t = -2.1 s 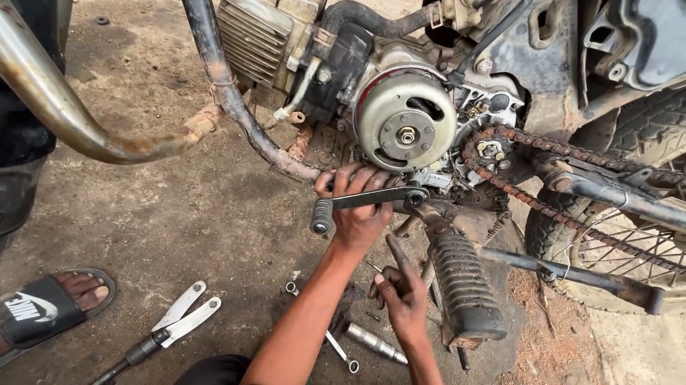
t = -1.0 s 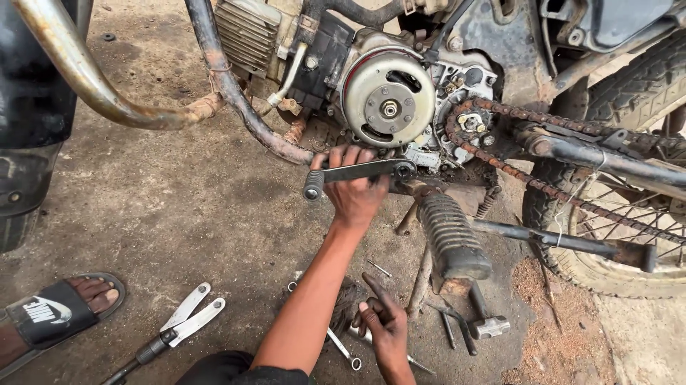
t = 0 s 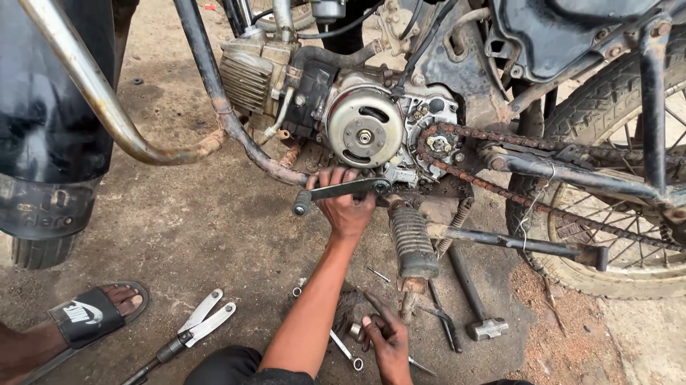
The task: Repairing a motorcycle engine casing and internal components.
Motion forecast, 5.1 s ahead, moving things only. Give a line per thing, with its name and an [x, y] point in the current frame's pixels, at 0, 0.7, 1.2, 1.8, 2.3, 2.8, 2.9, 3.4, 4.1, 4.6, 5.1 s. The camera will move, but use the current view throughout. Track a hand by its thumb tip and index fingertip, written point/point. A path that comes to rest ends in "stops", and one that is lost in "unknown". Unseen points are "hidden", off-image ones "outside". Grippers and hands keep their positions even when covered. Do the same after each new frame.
small bolt coated with red sealant: hidden hidden hidden hidden hidden [23, 144] [23, 144] [23, 144] [165, 212] [330, 281] [355, 291]
left hand: [367, 177]/[352, 178] [372, 176]/[358, 174] [374, 171]/[357, 176] [373, 173]/[359, 174] [374, 173]/[360, 176] [377, 177]/[364, 174] [377, 176]/[366, 174] [265, 157]/[267, 154] [112, 201]/[151, 194] [369, 175]/[358, 170] [366, 174]/[352, 170]
right hand: [363, 320]/[367, 295] [361, 305]/[363, 284] [362, 314]/[365, 292] [362, 319]/[363, 299] [360, 320]/[362, 299] [302, 329]/[300, 297] [265, 295]/[262, 262] [141, 230]/[148, 197] [167, 232]/[172, 218] [342, 282]/[343, 271] [355, 302]/[359, 278]

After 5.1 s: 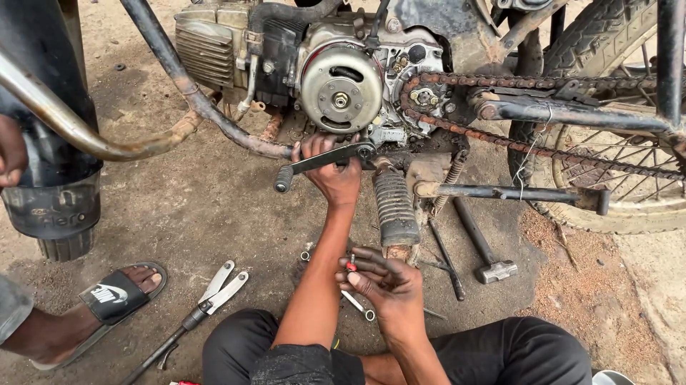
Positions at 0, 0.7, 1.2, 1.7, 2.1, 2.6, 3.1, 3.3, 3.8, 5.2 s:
small bolt coated with red sealant: [352, 264] [354, 259] [353, 267] [353, 269] [352, 273] [351, 270] [353, 274] [349, 274] [352, 269] [356, 247]
right hand: [352, 277]/[354, 252] [354, 275]/[358, 262] [358, 280]/[365, 263] [359, 280]/[385, 260] [355, 284]/[380, 263] [356, 282]/[379, 262] [357, 284]/[379, 264] [355, 285]/[378, 265] [355, 282]/[375, 262] [357, 261]/[374, 241]

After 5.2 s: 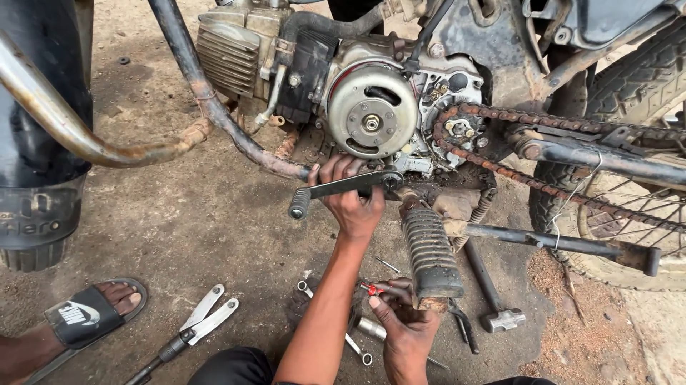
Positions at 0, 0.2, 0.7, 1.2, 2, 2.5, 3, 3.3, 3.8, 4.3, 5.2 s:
small bolt coated with red sealant: [371, 289] [369, 290] [370, 285] [370, 285] [393, 211] [391, 191] [396, 189] hidden hidden hidden hidden
left hand: [372, 170]/[366, 163] [378, 163]/[364, 163] [377, 179]/[371, 169] [378, 171]/[369, 173] [342, 228]/[340, 216] [359, 227]/[363, 195] [365, 218]/[383, 193] [368, 217]/[383, 194] [366, 216]/[379, 190] [365, 210]/[375, 186] [370, 209]/[373, 185]
right hand: [370, 304]/[390, 283] [370, 304]/[390, 285] [370, 301]/[390, 282] [372, 300]/[391, 281] [387, 217]/[395, 210] [393, 191]/[396, 195] [394, 199]/[397, 199] [391, 198]/[393, 198] [382, 204]/[393, 194] [375, 214]/[383, 202] [367, 214]/[371, 211]

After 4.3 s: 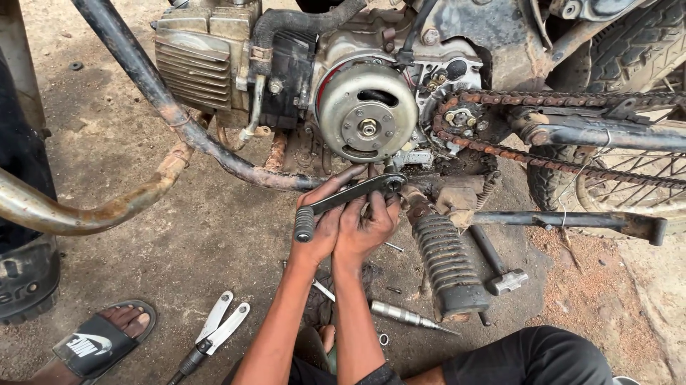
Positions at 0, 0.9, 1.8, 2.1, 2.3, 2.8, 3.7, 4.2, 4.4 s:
right hand: [362, 194]/[369, 180] [354, 195]/[357, 192] [351, 200]/[358, 200] [354, 200]/[360, 193] [354, 200]/[358, 199] [353, 200]/[359, 192] [352, 198]/[358, 194] [352, 196]/[360, 197] [353, 197]/[360, 205]

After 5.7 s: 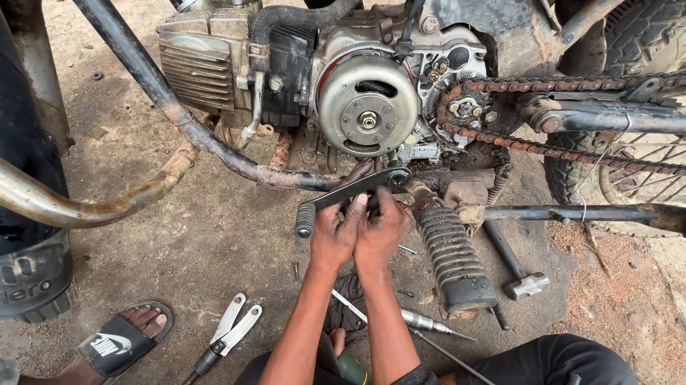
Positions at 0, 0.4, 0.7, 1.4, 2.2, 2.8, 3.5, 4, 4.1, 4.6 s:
left hand: [366, 195]/[363, 166] [367, 194]/[364, 165] [367, 194]/[364, 163] [364, 195]/[363, 165] [356, 194]/[357, 166] [355, 195]/[355, 166] [354, 192]/[357, 164] [352, 195]/[354, 163] [352, 194]/[355, 164] [348, 189]/[337, 178]
right hand: [362, 195]/[370, 196] [360, 197]/[368, 198] [363, 199]/[372, 189] [364, 204]/[372, 191] [361, 196]/[366, 195] [360, 197]/[365, 191] [359, 199]/[365, 186] [357, 201]/[365, 189] [357, 198]/[363, 191] [372, 235]/[385, 213]

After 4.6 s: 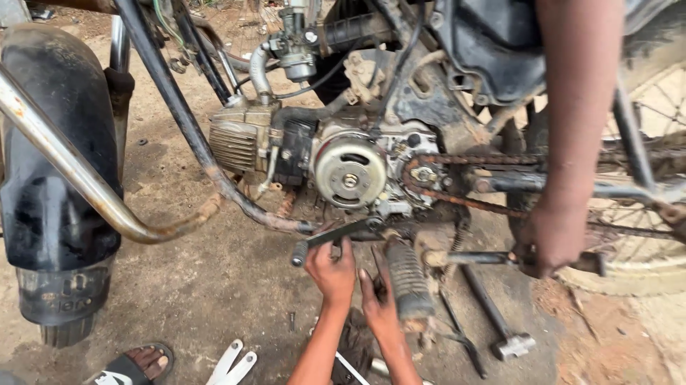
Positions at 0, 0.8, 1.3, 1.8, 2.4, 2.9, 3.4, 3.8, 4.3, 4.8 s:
left hand: [345, 239]/[337, 230] [366, 222]/[346, 218] [349, 226]/[337, 224] [361, 214]/[342, 214] [353, 210]/[339, 205] [358, 217]/[348, 208] [358, 216]/[344, 217] [357, 222]/[343, 227] [361, 215]/[349, 218] [360, 217]/[351, 222]
right hand: [363, 277]/[375, 260] [454, 372]/[464, 339] [388, 247]/[390, 228] [361, 223]/[367, 205] [358, 214]/[368, 199] [383, 207]/[390, 199] [421, 351]/[424, 316] [413, 329]/[416, 291] [398, 309]/[393, 282] [399, 309]/[390, 287]

